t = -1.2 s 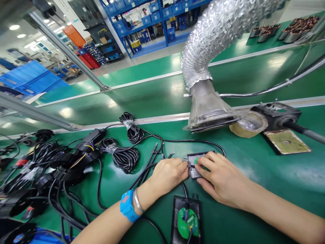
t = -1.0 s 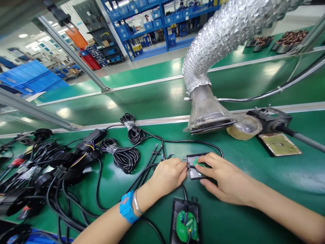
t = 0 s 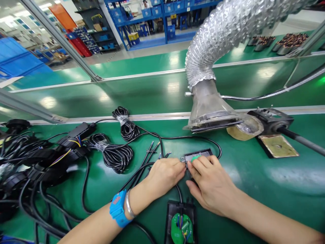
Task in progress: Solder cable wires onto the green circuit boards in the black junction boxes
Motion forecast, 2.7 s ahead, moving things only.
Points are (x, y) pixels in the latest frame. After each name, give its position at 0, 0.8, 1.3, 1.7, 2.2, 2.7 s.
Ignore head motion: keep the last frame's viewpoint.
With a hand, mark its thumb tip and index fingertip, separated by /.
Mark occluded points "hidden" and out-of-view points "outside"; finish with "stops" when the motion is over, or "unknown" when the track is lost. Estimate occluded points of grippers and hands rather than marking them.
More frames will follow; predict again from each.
black junction box lid with small circuit board: (197, 160) (210, 162) (211, 163) (188, 171) (176, 141) (154, 90)
black junction box with wired green board: (181, 225) (181, 225) (181, 225) (184, 225) outside outside
left hand: (185, 168)/(180, 172) (213, 180)/(213, 160) (209, 181)/(213, 163) outside/(176, 233) outside unknown
right hand: (188, 179)/(187, 168) (222, 161)/(212, 156) (221, 160)/(213, 158) (212, 167)/(211, 167) unknown

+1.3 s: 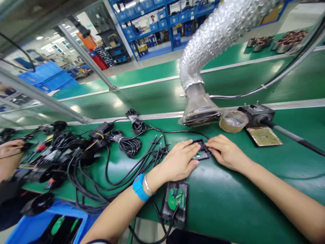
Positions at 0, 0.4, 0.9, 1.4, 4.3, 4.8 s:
black junction box lid with small circuit board: (201, 150) (180, 153) (168, 127) (151, 94) hidden hidden
black junction box with wired green board: (175, 201) (179, 199) (160, 199) (44, 162) hidden hidden
bundled black cables with power adapter: (128, 143) (128, 143) (128, 143) (128, 143) (170, 100) (177, 90)
left hand: (197, 162)/(202, 149) outside/(171, 199) outside/(135, 221) outside/(32, 179) (145, 143)/(110, 88) (159, 99)/(131, 93)
right hand: (210, 148)/(205, 147) (196, 148)/(197, 150) unknown

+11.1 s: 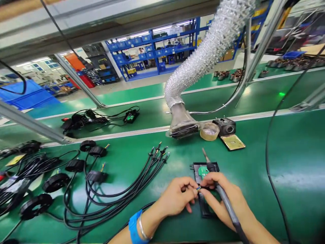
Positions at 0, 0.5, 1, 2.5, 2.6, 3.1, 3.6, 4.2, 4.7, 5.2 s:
soldering iron: (222, 195) (229, 203) (228, 204) (246, 215) (248, 216) (273, 236) outside (265, 243) outside (261, 232)
thick black cable with stripped wires: (145, 207) hidden hidden hidden hidden (163, 203) (160, 202) (161, 201) (163, 200) (164, 201)
left hand: (201, 193)/(198, 193) (205, 194)/(199, 194) (203, 198)/(196, 195) (208, 205)/(215, 205) (208, 203)/(212, 205) (208, 202)/(210, 205) (206, 202)/(208, 205) stops
right hand: (205, 189)/(206, 183) (208, 193)/(212, 192) (206, 193)/(211, 187) (230, 201)/(225, 195) (232, 200)/(226, 193) (265, 233)/(251, 210) (256, 236)/(242, 223) (258, 240)/(244, 226) (254, 239)/(241, 232) (253, 233)/(244, 218)

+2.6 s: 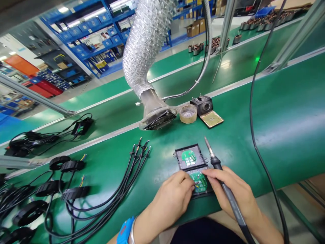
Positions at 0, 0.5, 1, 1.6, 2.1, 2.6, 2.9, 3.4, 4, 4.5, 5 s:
soldering iron: (226, 190) (245, 205) (242, 213) (241, 211) (234, 215) (238, 201) (230, 200) (251, 212) (246, 206) (247, 205) (233, 192)
right hand: (212, 178)/(205, 173) (240, 202)/(225, 186) (233, 206)/(220, 198) (236, 208)/(222, 201) (233, 208)/(220, 206) (232, 202)/(221, 193) (222, 193)/(211, 186) (242, 209)/(226, 197) (238, 204)/(222, 195) (239, 205)/(224, 195) (217, 184)/(212, 175)

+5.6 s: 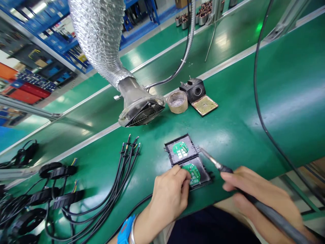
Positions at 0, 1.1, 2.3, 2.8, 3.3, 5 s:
soldering iron: (250, 199) (241, 204) (243, 192) (244, 191) (242, 183) hidden
thick black cable with stripped wires: (137, 205) (138, 201) (137, 203) (139, 206) (139, 207) (111, 222)
left hand: (184, 181)/(188, 182) (185, 181)/(189, 183) (186, 181)/(188, 184) (187, 182)/(188, 188) (187, 181)/(189, 187) (178, 180)/(179, 173)
right hand: (235, 193)/(220, 179) (230, 198)/(214, 194) (229, 188)/(214, 172) (229, 194)/(217, 187) (229, 188)/(215, 185) unknown

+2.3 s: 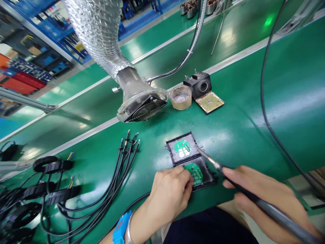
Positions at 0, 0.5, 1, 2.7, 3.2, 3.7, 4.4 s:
soldering iron: (254, 199) (253, 197) (251, 189) hidden hidden (221, 163) (220, 166)
thick black cable with stripped wires: (135, 202) (137, 205) (137, 206) (108, 223) stops
thin black cable with round cap: hidden hidden hidden hidden (73, 178) (52, 192) (101, 174)
left hand: (188, 181)/(189, 184) (189, 182)/(190, 189) (189, 182)/(191, 187) (181, 181)/(181, 174) (60, 153)/(67, 155) (170, 181)/(171, 178) (191, 161)/(187, 164)
right hand: (236, 192)/(221, 175) (236, 198)/(224, 191) (236, 192)/(221, 188) unknown

